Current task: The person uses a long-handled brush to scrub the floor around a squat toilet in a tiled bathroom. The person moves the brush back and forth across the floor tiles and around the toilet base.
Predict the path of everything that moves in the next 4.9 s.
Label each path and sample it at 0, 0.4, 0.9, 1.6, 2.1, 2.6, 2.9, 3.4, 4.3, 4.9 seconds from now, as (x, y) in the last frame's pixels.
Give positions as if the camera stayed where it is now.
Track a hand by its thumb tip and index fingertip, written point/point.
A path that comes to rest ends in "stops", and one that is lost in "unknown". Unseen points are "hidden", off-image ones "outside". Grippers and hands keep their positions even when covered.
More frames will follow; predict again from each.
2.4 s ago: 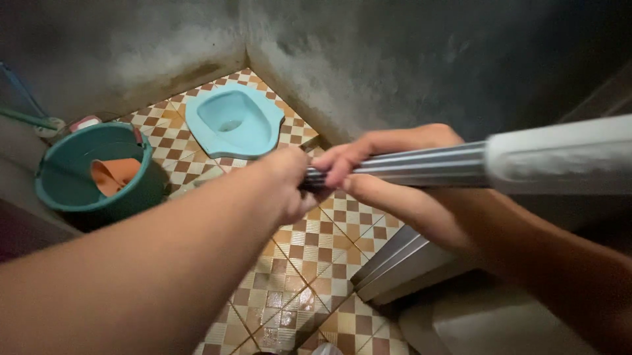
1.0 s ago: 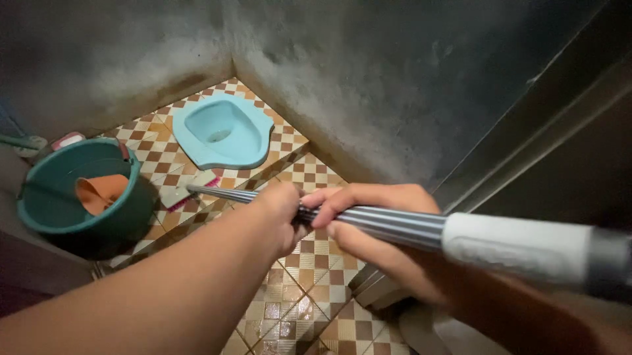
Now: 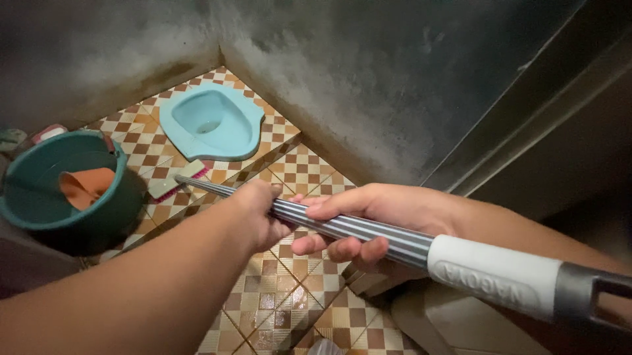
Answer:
long-handled scrub brush with striped handle: (288, 211) (299, 229) (285, 223) (322, 217) (307, 183) (288, 164) (274, 160) (315, 183) (227, 131) (221, 137)
left hand: (278, 189)/(287, 194) (282, 215)/(291, 218) (267, 214)/(277, 214) (300, 202)/(306, 197) (288, 172)/(298, 173) (272, 156)/(281, 158) (263, 153)/(270, 156) (298, 175)/(304, 174) (223, 130)/(231, 132) (205, 131)/(219, 133)
right hand: (309, 214)/(289, 216) (321, 251)/(289, 231) (297, 245)/(268, 223) (362, 258)/(306, 221) (333, 208)/(291, 184) (302, 178)/(271, 161) (287, 174)/(257, 156) (342, 202)/(303, 179) (229, 138)/(208, 123) (222, 149)/(202, 133)

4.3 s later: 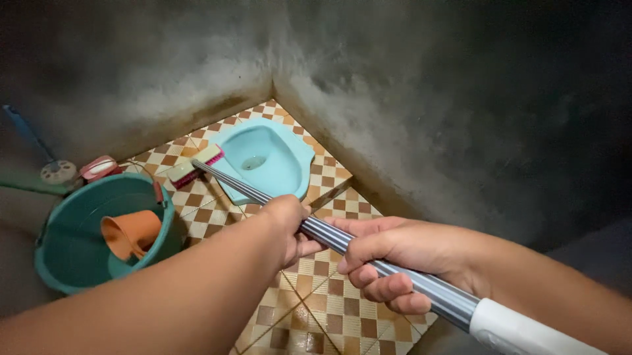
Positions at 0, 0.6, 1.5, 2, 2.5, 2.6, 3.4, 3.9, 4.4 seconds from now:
long-handled scrub brush with striped handle: (318, 229) (321, 251) (316, 234) (316, 177) (320, 142) (324, 139) (343, 144) (359, 147) (338, 146)
left hand: (304, 214)/(311, 214) (293, 232)/(305, 226) (296, 215)/(305, 213) (299, 173)/(305, 166) (310, 143)/(312, 139) (312, 140)/(315, 136) (330, 143)/(335, 138) (349, 145)/(353, 141) (327, 146)/(336, 142)
right hand: (347, 272)/(303, 228) (345, 302)/(299, 247) (337, 272)/(305, 230) (341, 189)/(304, 170) (347, 148)/(310, 135) (351, 143)/(314, 132) (366, 150)/(330, 136) (377, 157)/(353, 141) (358, 156)/(327, 139)

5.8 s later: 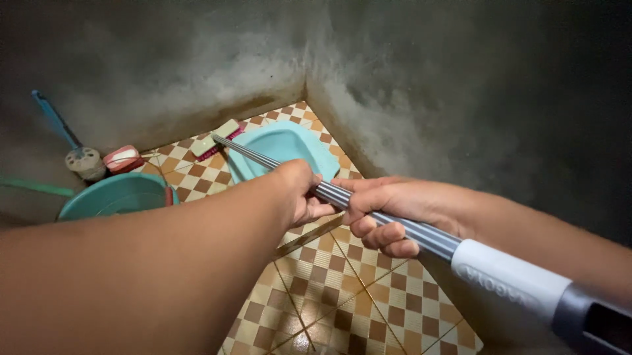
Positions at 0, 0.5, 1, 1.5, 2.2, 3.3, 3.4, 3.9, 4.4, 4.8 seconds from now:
long-handled scrub brush with striped handle: (330, 193) (302, 181) (336, 162) (324, 154) (379, 152) (365, 149) (378, 149) (348, 147) (337, 148) (380, 145)
left hand: (317, 182)/(326, 178) (291, 172)/(299, 176) (332, 155)/(339, 161) (315, 150)/(319, 158) (359, 149)/(375, 155) (350, 150)/(359, 150) (366, 151)/(379, 149) (337, 147)/(343, 147) (321, 150)/(329, 149) (368, 145)/(373, 151)
right hand: (352, 224)/(312, 190) (314, 198)/(286, 180) (342, 171)/(321, 153) (338, 157)/(311, 150) (403, 156)/(372, 138) (387, 153)/(354, 134) (398, 156)/(376, 141) (368, 153)/(341, 135) (359, 149)/(326, 136) (400, 147)/(374, 130)

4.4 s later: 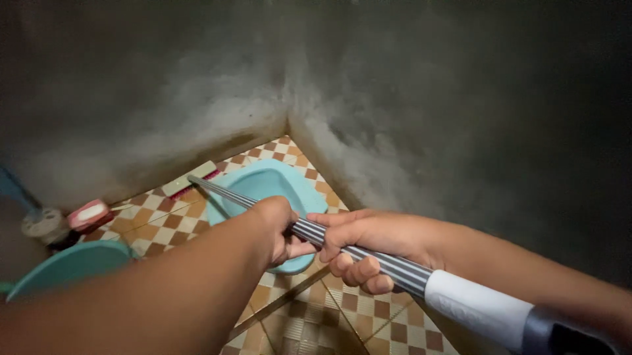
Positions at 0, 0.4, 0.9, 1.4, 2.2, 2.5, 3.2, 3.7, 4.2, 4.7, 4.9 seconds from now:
long-handled scrub brush with striped handle: (308, 231) (359, 220) (308, 236) (345, 225) (289, 251) (314, 245) (280, 266) (330, 241) (327, 236) (357, 225) (385, 218)
left hand: (294, 223)/(304, 220) (348, 209)/(354, 214) (293, 225)/(300, 222) (329, 218)/(342, 212) (273, 241)/(282, 235) (297, 234)/(306, 227) (265, 254)/(275, 246) (317, 225)/(321, 223) (311, 225)/(320, 221) (338, 212)/(346, 210) (363, 207)/(371, 201)
right hand: (328, 260)/(291, 229) (379, 249)/(349, 214) (328, 267)/(292, 239) (373, 255)/(328, 221) (315, 288)/(271, 257) (340, 281)/(295, 244) (309, 309)/(265, 285) (356, 274)/(315, 243) (354, 270)/(324, 247) (393, 256)/(347, 226) (414, 245)/(386, 221)

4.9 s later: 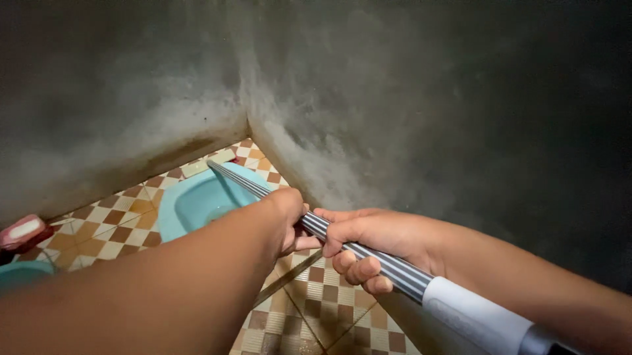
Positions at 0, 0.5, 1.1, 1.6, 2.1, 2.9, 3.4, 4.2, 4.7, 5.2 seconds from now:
long-handled scrub brush with striped handle: (315, 225) (276, 231) (308, 218) (268, 227) (308, 208) (276, 230) (319, 225) (281, 235) (308, 237) (256, 240)
left hand: (301, 214)/(311, 207) (262, 221)/(276, 217) (305, 209)/(314, 207) (260, 214)/(279, 214) (302, 198)/(309, 198) (263, 224)/(279, 218) (310, 215)/(319, 214) (274, 224)/(285, 222) (304, 224)/(315, 225) (253, 228)/(261, 226)
right hand: (327, 255)/(305, 231) (287, 257)/(256, 231) (310, 243)/(291, 209) (273, 256)/(244, 217) (312, 228)/(286, 199) (287, 257)/(244, 230) (331, 256)/(305, 222) (289, 269)/(254, 229) (317, 269)/(289, 235) (259, 275)/(229, 241)

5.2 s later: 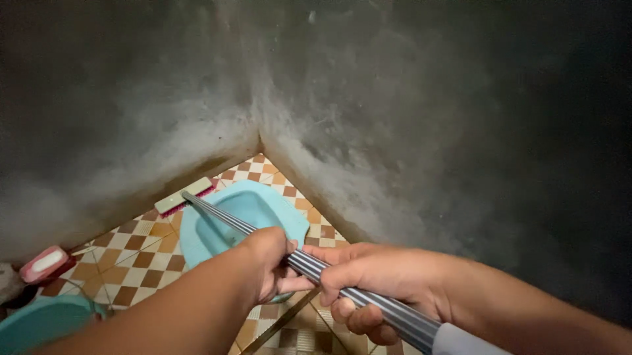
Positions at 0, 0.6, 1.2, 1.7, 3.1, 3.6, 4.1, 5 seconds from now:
long-handled scrub brush with striped handle: (305, 263) (361, 259) (316, 264) (320, 261) (358, 250) (304, 259) (339, 252) (321, 262)
left hand: (292, 250)/(299, 247) (347, 244)/(353, 241) (298, 254)/(309, 248) (311, 245)/(322, 245) (351, 231)/(361, 232) (295, 242)/(312, 241) (332, 235)/(339, 233) (314, 243)/(328, 242)
right hand: (329, 303)/(289, 270) (384, 303)/(345, 252) (342, 305)/(286, 259) (341, 302)/(299, 248) (379, 287)/(346, 246) (323, 298)/(284, 245) (356, 288)/(318, 235) (343, 299)/(298, 245)

